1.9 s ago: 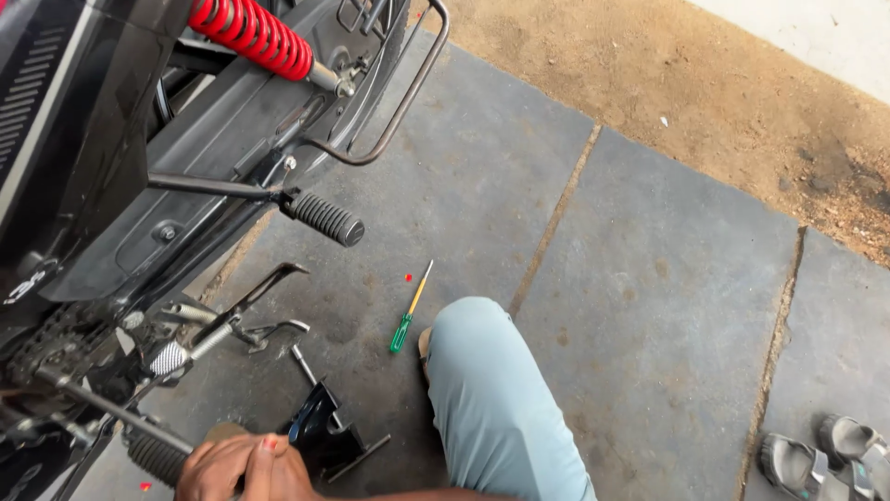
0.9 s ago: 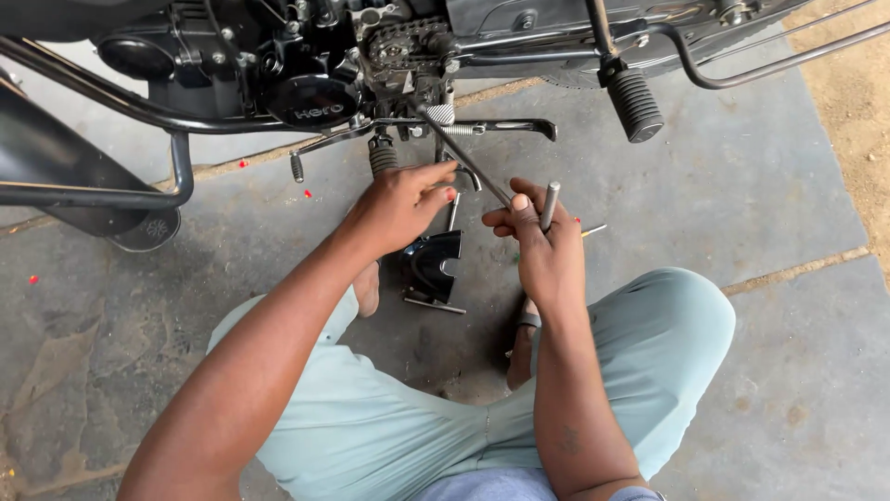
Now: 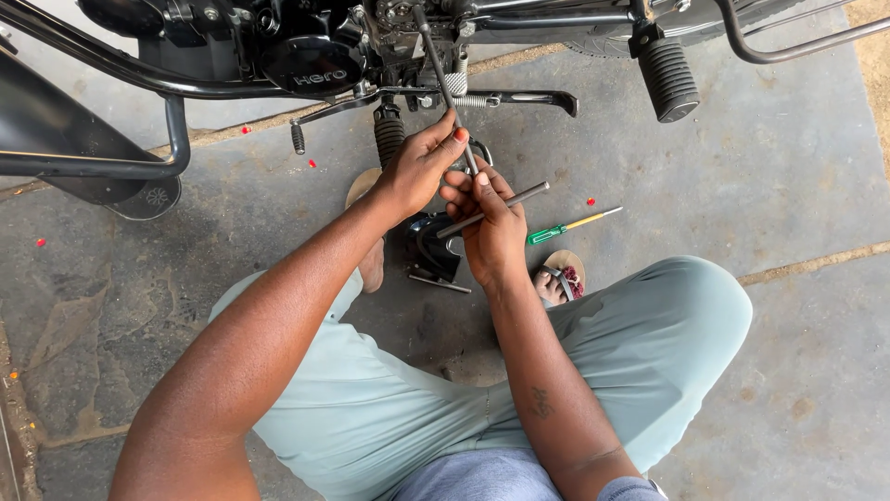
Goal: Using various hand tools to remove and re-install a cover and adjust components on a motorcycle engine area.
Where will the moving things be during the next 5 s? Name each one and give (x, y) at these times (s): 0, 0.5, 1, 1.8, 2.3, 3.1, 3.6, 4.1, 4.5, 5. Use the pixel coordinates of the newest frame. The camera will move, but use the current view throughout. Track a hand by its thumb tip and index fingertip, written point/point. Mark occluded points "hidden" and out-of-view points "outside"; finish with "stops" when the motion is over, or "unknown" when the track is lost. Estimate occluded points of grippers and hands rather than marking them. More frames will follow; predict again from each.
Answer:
right hand: (486, 177)/(470, 157) (487, 175)/(459, 167) (473, 179)/(448, 173) (472, 177)/(449, 172) (474, 176)/(452, 173) (474, 175)/(452, 174) (485, 174)/(459, 170) (479, 175)/(455, 172) (483, 174)/(459, 171) (487, 173)/(461, 169)

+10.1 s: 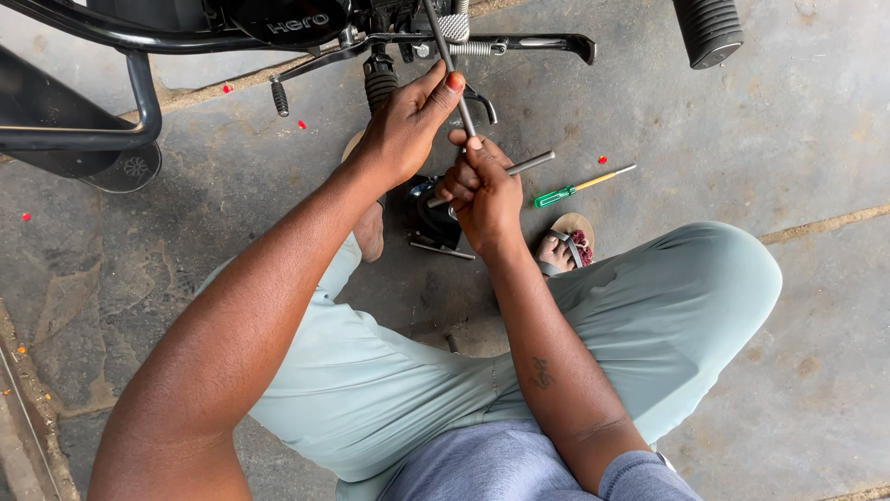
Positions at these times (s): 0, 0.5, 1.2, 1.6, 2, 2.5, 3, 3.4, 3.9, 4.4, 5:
metal T-handle socket wrench: (453, 84) (452, 80) (452, 81) (453, 79) (452, 81) (453, 80) (453, 81) (455, 83) (450, 83) (447, 65) (446, 64)
left hand: (458, 80)/(456, 69) (457, 80)/(446, 57) (458, 80)/(444, 57) (456, 76)/(456, 57) (458, 81)/(442, 61) (455, 79)/(448, 53) (457, 81)/(442, 57) (457, 82)/(448, 57) (452, 82)/(438, 61) (287, 77)/(269, 90) (296, 104)/(286, 119)

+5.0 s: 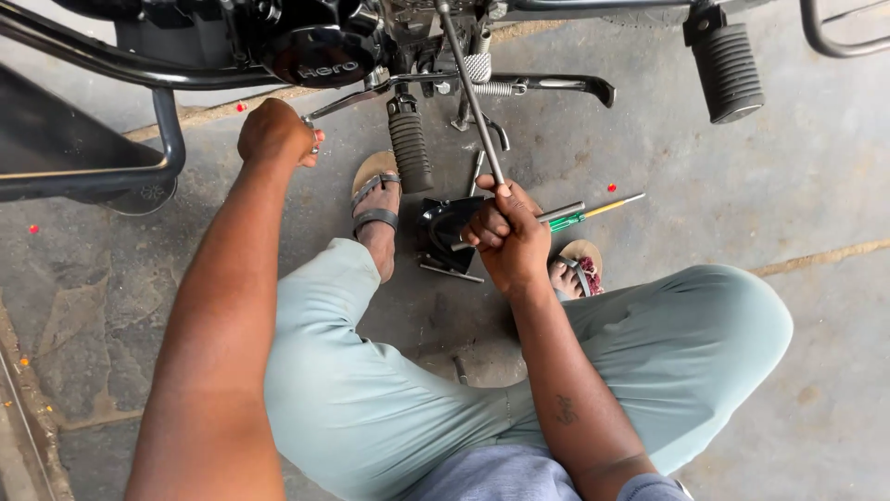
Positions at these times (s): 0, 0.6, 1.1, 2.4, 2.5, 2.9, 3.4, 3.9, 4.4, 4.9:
metal T-handle socket wrench: (476, 111) (464, 121) (452, 124) (465, 128) (465, 128) (469, 128) (473, 126) stops
left hand: (318, 134)/(307, 149) (321, 130)/(291, 133) (322, 133)/(291, 136) (324, 134)/(297, 142) (324, 134)/(299, 145) stops
right hand: (507, 190)/(483, 184) (470, 197)/(474, 180) (466, 213)/(481, 181) (499, 190)/(475, 189) (500, 190)/(475, 189) (503, 190)/(476, 188) stops

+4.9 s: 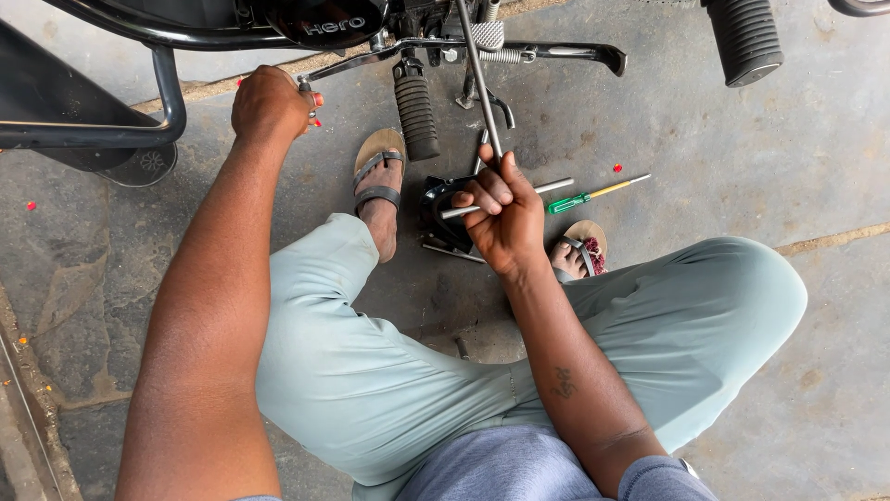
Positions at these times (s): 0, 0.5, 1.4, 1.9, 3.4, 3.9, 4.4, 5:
right hand: (511, 155)/(484, 150) (504, 153)/(479, 149) (499, 154)/(477, 150) (511, 151)/(487, 146) (497, 152)/(475, 148) (469, 159)/(460, 149) (524, 151)/(491, 143) (520, 150)/(501, 139)

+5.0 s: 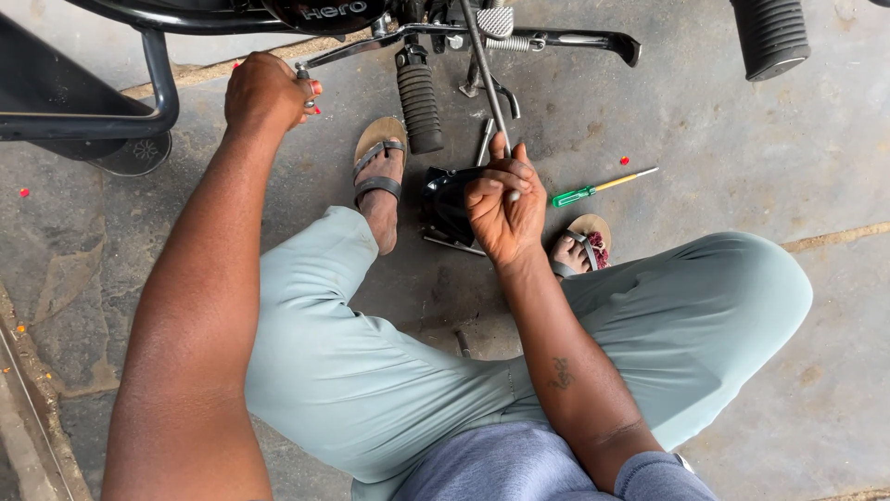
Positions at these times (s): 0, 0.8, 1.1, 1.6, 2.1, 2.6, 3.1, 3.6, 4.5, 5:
right hand: (525, 149)/(506, 137) (494, 162)/(484, 157) (502, 156)/(487, 151) (496, 155)/(480, 152) (495, 154)/(479, 150) (496, 155)/(479, 151) (496, 156)/(478, 152) (499, 154)/(479, 152) (509, 152)/(490, 149) (498, 151)/(482, 151)

